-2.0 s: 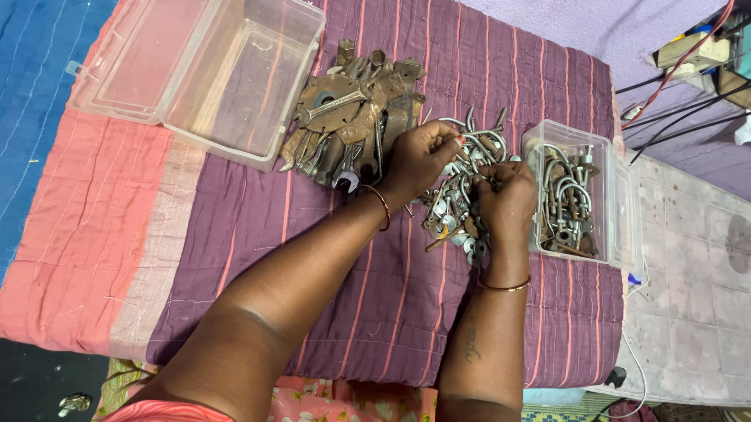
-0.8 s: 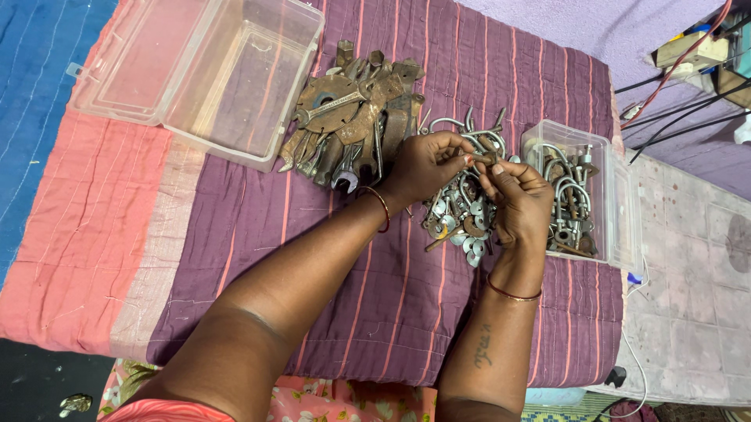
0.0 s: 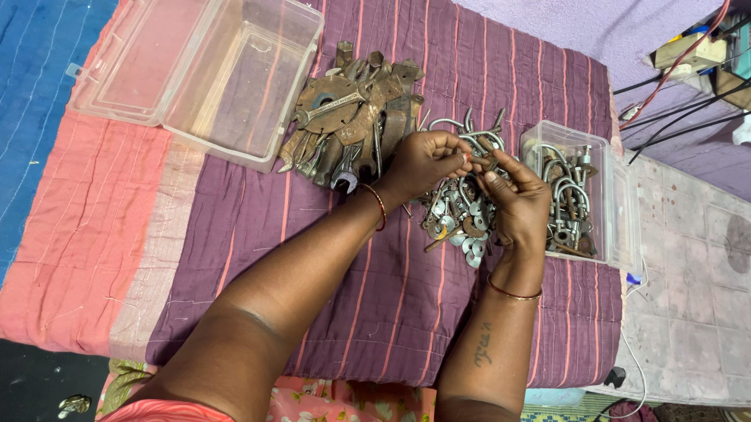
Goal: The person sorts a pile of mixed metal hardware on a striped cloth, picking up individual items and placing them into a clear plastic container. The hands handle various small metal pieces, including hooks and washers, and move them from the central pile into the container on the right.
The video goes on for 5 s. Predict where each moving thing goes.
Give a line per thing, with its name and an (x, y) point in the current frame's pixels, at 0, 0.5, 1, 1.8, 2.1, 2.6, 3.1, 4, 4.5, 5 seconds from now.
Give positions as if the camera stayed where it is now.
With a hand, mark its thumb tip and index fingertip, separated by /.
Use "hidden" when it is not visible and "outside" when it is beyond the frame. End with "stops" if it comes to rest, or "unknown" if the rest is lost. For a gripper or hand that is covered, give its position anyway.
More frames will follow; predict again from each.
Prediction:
right hand: (488, 173)/(495, 149) (490, 171)/(489, 156) (487, 174)/(492, 154) (482, 177)/(492, 158) (479, 177)/(491, 158) (482, 176)/(488, 156) (484, 173)/(488, 157) (490, 164)/(485, 159) (509, 156)/(482, 173) (483, 182)/(494, 158)

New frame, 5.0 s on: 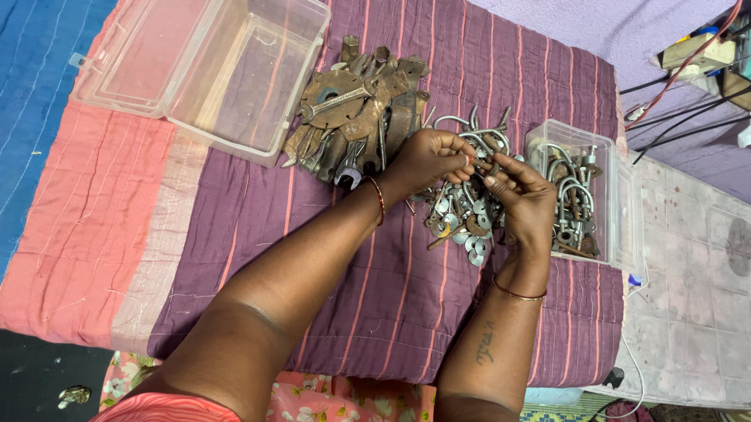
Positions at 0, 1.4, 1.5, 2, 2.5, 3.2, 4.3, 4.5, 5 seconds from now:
short rusty bolt: (482, 165) (480, 161) (481, 161) (481, 162) (478, 159) (479, 161) (497, 161) (494, 163) (490, 167)
left hand: (467, 158)/(472, 156) (464, 153)/(471, 151) (462, 152)/(470, 152) (465, 152)/(470, 152) (462, 145)/(467, 151) (468, 140)/(459, 172) (476, 168)/(485, 160) (474, 170)/(478, 163) (476, 174)/(477, 176)
right hand: (486, 180)/(498, 156) (496, 170)/(497, 159) (490, 172)/(497, 159) (491, 169)/(494, 159) (480, 174)/(495, 156) (489, 172)/(503, 154) (495, 173)/(508, 154) (492, 172)/(504, 153) (506, 167)/(518, 150)

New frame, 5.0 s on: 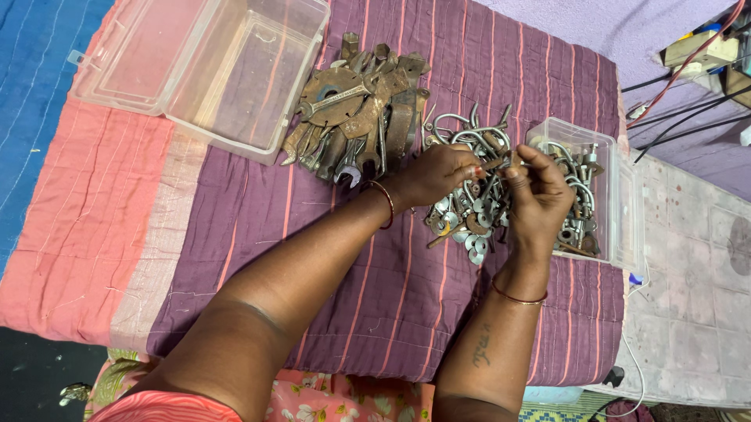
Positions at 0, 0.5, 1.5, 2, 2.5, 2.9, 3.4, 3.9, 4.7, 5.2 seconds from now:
short rusty bolt: (493, 165) (460, 113) (470, 122) (490, 164) (486, 169) (482, 145) hidden hidden hidden hidden
silver hook bolt: hidden hidden hidden hidden hidden hidden hidden (488, 156) (477, 115) (478, 130)
left hand: (478, 172)/(479, 174) (454, 127)/(466, 130) (465, 137)/(463, 147) (478, 172)/(478, 170) (475, 174)/(473, 172) (473, 152)/(469, 158) (471, 151)/(468, 143) (481, 164)/(489, 148) (452, 123)/(460, 120) (460, 135)/(468, 133)
right hand: (509, 165)/(522, 149) (487, 175)/(491, 165) (460, 188)/(468, 178) (507, 169)/(513, 153) (496, 176)/(503, 160) (502, 166)/(501, 159) (490, 182)/(499, 164) (500, 175)/(505, 156) (488, 180)/(498, 175) (489, 182)/(497, 179)

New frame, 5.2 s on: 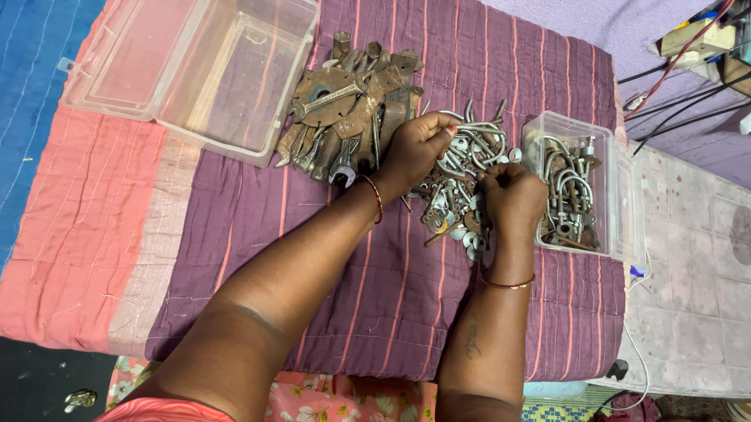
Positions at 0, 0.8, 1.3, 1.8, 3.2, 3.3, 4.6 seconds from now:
silver hook bolt: (472, 127) (478, 142) stops
small metal nut: (489, 177) (502, 154) (501, 153) (503, 154) (502, 159) stops
right hand: (484, 178)/(493, 175) (503, 160)/(509, 146) (499, 162)/(509, 145) (516, 148)/(495, 162) (539, 149)/(522, 133) (538, 148)/(516, 133) (479, 160)/(511, 135)

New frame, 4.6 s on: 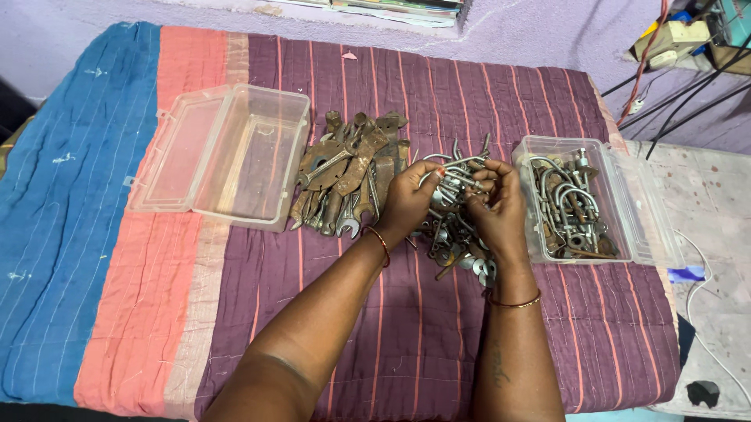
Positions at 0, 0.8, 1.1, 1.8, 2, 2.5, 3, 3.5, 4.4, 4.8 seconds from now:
silver hook bolt: (460, 177) (460, 178) (461, 177) (459, 176) (460, 176) (460, 171) (553, 180) hidden hidden hidden
silver hook bolt: hidden hidden hidden hidden hidden hidden hidden hidden (448, 183) (429, 159)
left hand: (440, 173)/(445, 174) (441, 174)/(444, 174) (441, 173)/(445, 174) (441, 173)/(444, 173) (441, 173)/(445, 173) (438, 172)/(445, 165) (435, 171)/(442, 172) (435, 170)/(443, 169) (457, 195)/(455, 171) (420, 159)/(429, 158)
right hand: (464, 189)/(486, 161) (510, 176)/(499, 157) (515, 176)/(498, 159) (524, 178)/(516, 150) (516, 173)/(496, 161) (484, 183)/(484, 172) (572, 196)/(578, 192) (501, 189)/(502, 179) (469, 187)/(466, 179) (477, 215)/(467, 202)

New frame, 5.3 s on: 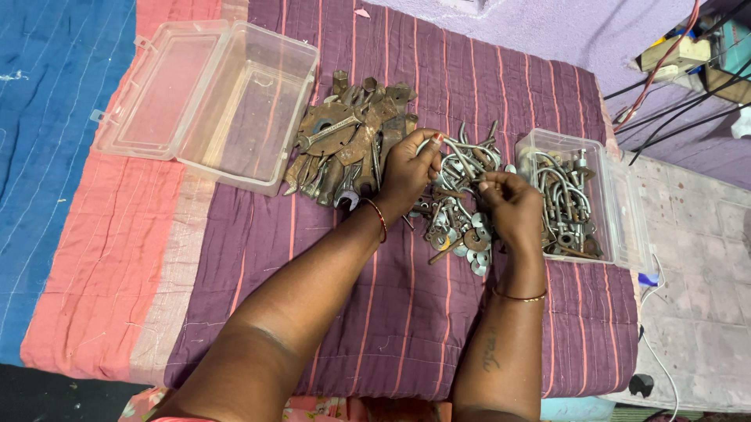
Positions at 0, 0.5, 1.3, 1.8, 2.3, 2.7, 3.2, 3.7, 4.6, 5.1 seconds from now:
silver hook bolt: (452, 147) (455, 149) (466, 162) stops
left hand: (438, 140)/(448, 144) (436, 140)/(448, 142) (454, 159)/(459, 158) (447, 152)/(451, 155) (450, 153)/(455, 155) stops
right hand: (481, 186)/(482, 177) (483, 179)/(483, 166) (486, 175)/(492, 162) (500, 172)/(506, 160) (523, 165)/(501, 154) (543, 175)/(526, 142) (534, 166)/(502, 151) (524, 165)/(493, 152) (504, 164)/(508, 148) (493, 164)/(514, 140)

